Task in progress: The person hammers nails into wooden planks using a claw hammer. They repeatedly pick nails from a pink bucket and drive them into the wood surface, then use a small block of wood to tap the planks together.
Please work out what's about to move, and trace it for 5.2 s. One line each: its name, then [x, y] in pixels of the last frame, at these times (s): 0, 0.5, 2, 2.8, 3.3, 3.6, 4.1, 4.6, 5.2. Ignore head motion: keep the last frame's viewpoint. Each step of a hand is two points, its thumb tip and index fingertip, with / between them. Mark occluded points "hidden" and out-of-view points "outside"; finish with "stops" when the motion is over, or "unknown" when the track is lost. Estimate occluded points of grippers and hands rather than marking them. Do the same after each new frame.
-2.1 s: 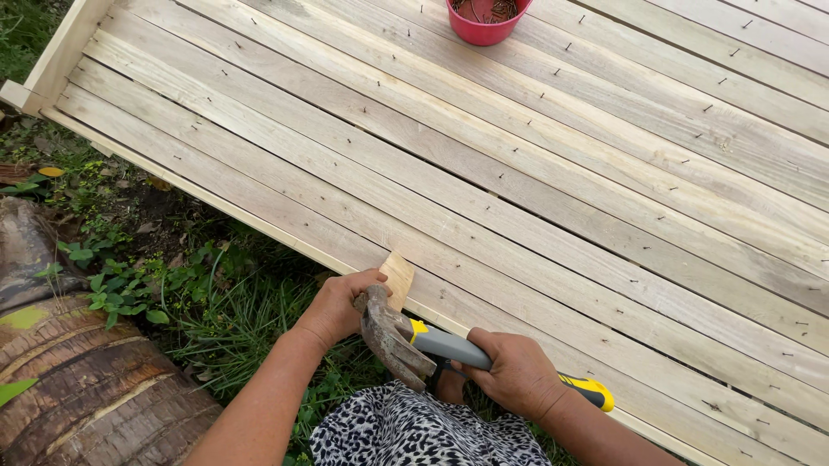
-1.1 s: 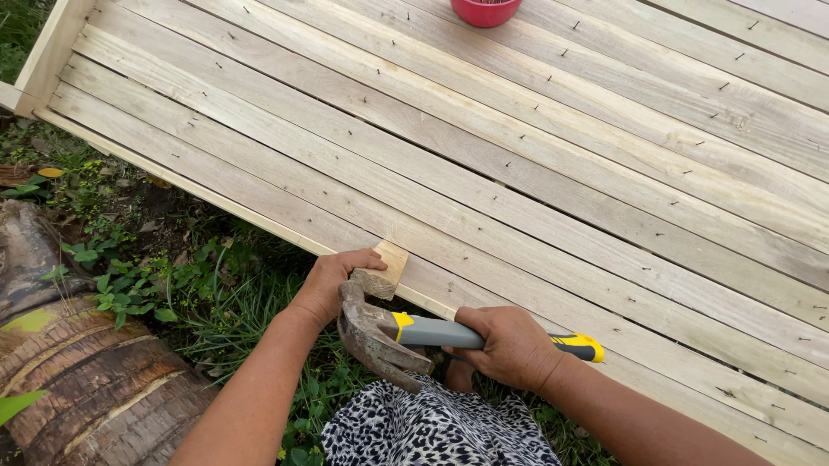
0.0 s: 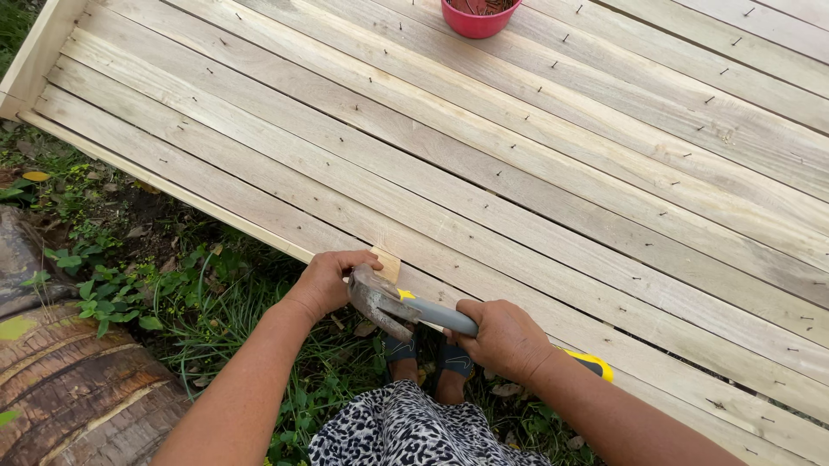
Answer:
claw hammer with grey and yellow handle: [427, 312] [427, 305] [507, 315] [510, 299] [495, 287] [505, 291] [501, 290] [495, 289] [444, 337]
small wooden wedge block: [383, 265] [386, 261] [379, 260] [382, 257] [381, 261] [377, 258] [394, 238] [381, 252] [375, 256]
left hand: [365, 290]/[380, 266] [363, 283]/[381, 263] [351, 267]/[381, 254] [361, 264]/[385, 252] [352, 265]/[384, 252] [346, 260]/[381, 245] [365, 249]/[393, 230] [349, 275]/[375, 253] [342, 299]/[359, 273]
right hand: [448, 334]/[462, 331] [449, 329]/[465, 331] [516, 344]/[531, 355] [502, 316]/[514, 329] [500, 317]/[514, 321] [501, 321]/[519, 328] [503, 321]/[518, 328] [496, 319]/[514, 330] [451, 336]/[460, 330]

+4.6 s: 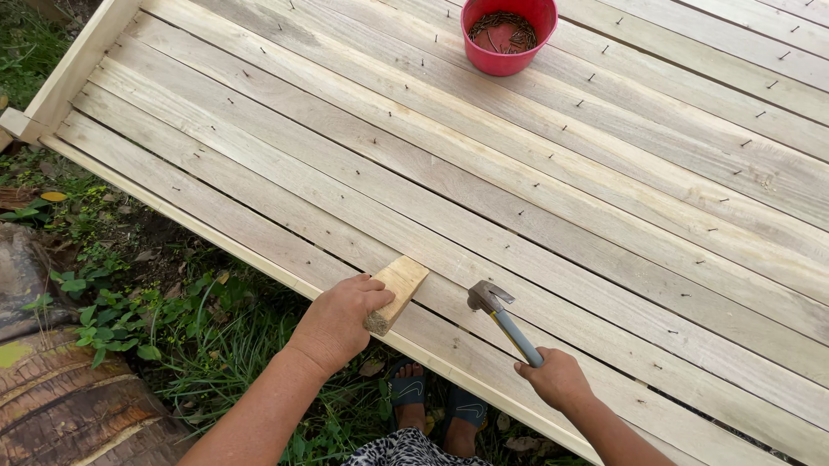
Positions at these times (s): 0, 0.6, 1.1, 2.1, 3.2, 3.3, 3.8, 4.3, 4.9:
claw hammer with grey and yellow handle: [513, 333] [460, 391] [444, 389] [440, 397] [456, 339] [457, 335] [518, 330] [533, 341] [552, 318]
small wooden wedge block: [395, 293] [389, 296] [391, 300] [394, 296] [407, 271] stops
left hand: [360, 316]/[389, 294] [351, 341]/[371, 314] [372, 337]/[372, 309] [382, 321]/[391, 291] [393, 286]/[408, 260] [396, 283]/[408, 259] [402, 287]/[410, 262] stops
right hand: [514, 366]/[533, 379] [469, 390]/[479, 383] [476, 398]/[481, 386] [469, 400]/[478, 389] [468, 361]/[484, 365] [469, 358]/[489, 369] [503, 348]/[516, 365] [533, 372]/[547, 387] [534, 331]/[548, 350]

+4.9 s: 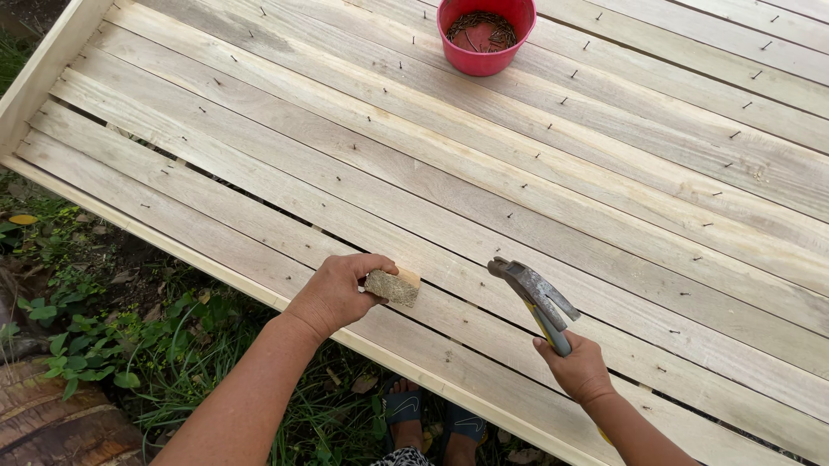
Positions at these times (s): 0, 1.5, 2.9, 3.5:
claw hammer with grey and yellow handle: [548, 324] [528, 330] [514, 361] [510, 360]
small wooden wedge block: [392, 286] [396, 286] [379, 271] [434, 240]
left hand: [389, 300]/[394, 272] [366, 298]/[396, 277] [366, 294]/[386, 264] [425, 263]/[437, 232]
right hand: [530, 338]/[546, 357] [528, 362]/[540, 375] [518, 397]/[533, 407] [515, 396]/[530, 405]

